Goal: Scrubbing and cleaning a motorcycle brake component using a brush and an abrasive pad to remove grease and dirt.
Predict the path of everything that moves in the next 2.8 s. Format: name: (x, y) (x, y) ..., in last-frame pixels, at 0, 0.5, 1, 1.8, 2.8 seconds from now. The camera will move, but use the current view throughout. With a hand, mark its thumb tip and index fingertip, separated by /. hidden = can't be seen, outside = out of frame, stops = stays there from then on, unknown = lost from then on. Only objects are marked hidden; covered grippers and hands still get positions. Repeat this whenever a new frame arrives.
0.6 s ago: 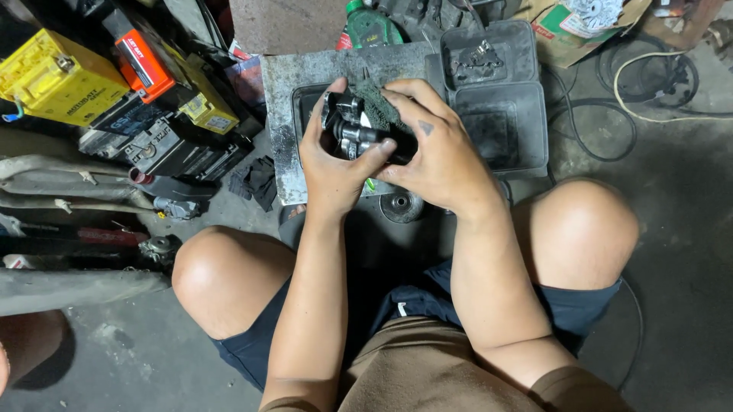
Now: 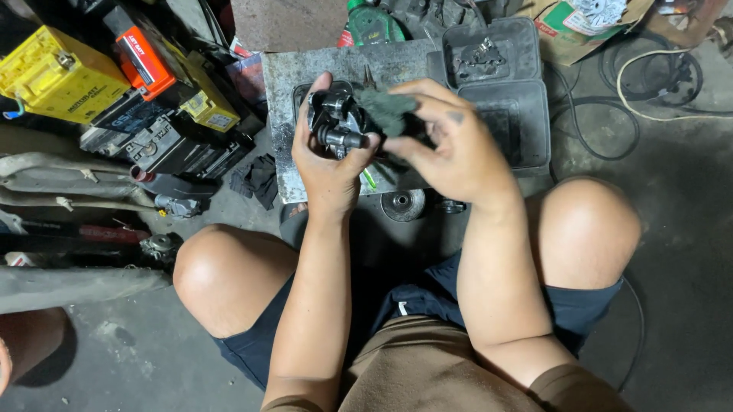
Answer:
black metal brake caliper: (338, 121) (337, 127) (335, 131) (342, 133) (348, 133)
green abrasive pad: (388, 113) (382, 114) (379, 115) (417, 122) (385, 129)
left hand: (377, 141)/(328, 82) (364, 154)/(335, 80) (381, 166)/(330, 75) (299, 127)/(349, 88) (339, 127)/(356, 100)
right hand: (387, 148)/(383, 108) (371, 158)/(382, 132) (375, 155)/(380, 130) (411, 113)/(395, 119) (385, 162)/(396, 125)

